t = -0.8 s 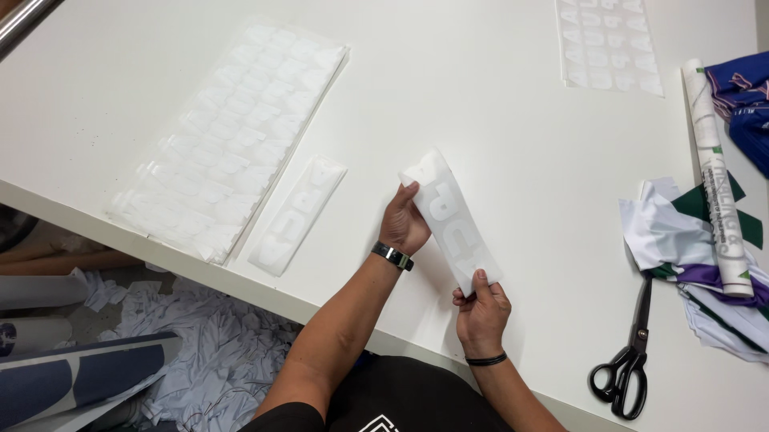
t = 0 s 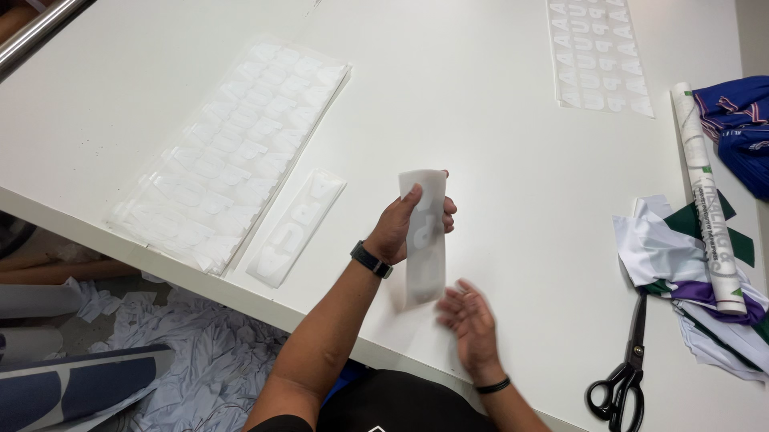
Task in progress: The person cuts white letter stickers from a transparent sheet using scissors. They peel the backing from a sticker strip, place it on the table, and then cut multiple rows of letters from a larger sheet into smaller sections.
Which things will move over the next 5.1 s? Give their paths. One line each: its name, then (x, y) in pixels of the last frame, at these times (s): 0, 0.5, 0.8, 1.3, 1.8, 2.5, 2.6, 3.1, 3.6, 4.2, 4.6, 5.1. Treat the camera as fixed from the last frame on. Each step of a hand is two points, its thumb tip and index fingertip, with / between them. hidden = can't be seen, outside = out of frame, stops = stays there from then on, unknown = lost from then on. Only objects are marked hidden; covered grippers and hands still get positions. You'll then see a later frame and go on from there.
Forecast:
narrow white letter sticker strip: (424, 238) (439, 276) (438, 277) (418, 272) (368, 257) (298, 227) (298, 231) (302, 222) (294, 224) stops
large transparent sheet of white letters: (233, 154) (233, 154) (233, 154) (233, 154) (233, 154) (233, 154) (233, 154) (233, 154) (233, 154) (233, 154) (235, 145) (262, 121)
left hand: (418, 185)/(448, 178) (431, 210)/(475, 228) (431, 214)/(473, 228) (424, 217)/(458, 237) (338, 289)/(346, 278) (263, 264)/(244, 258) (266, 269)/(244, 260) (308, 264)/(263, 230) (329, 209)/(297, 164) (266, 228)/(233, 200) (230, 210)/(233, 213) (226, 55)/(226, 85)
right hand: (470, 292)/(460, 281) (459, 218)/(451, 200) (454, 225)/(441, 213) (440, 219)/(446, 222) (390, 197)/(396, 201) (315, 175)/(322, 175) (317, 179)/(325, 177) (326, 167)/(328, 159) (426, 261)/(428, 241) (437, 266)/(436, 247) (433, 261)/(430, 245) (436, 254)/(430, 241)

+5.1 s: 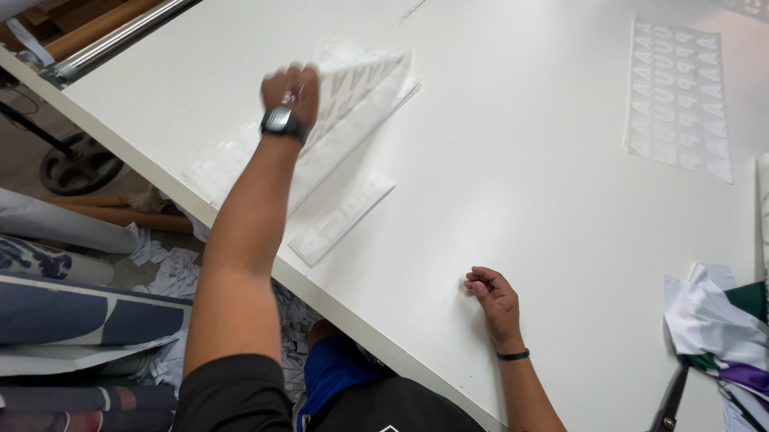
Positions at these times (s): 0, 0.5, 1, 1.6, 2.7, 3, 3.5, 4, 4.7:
large transparent sheet of white letters: (336, 114) (502, 219) (534, 298) (614, 332) (658, 363) (657, 362) (658, 363) (659, 362) (658, 354)
black-handled scissors: (666, 415) (666, 415) (666, 415) outside outside (531, 431) (532, 425) (531, 427) (533, 414)
left hand: (323, 49)/(315, 76) (532, 311)/(534, 305) (445, 369)/(429, 336) (484, 358)/(494, 319) (496, 348)/(506, 317) (499, 350)/(508, 317) (499, 350)/(506, 313) (500, 348)/(504, 306) (505, 354)/(506, 305)
right hand: (473, 272)/(470, 259) (654, 359)/(642, 342) (535, 370)/(554, 346) outside outside outside outside outside outside

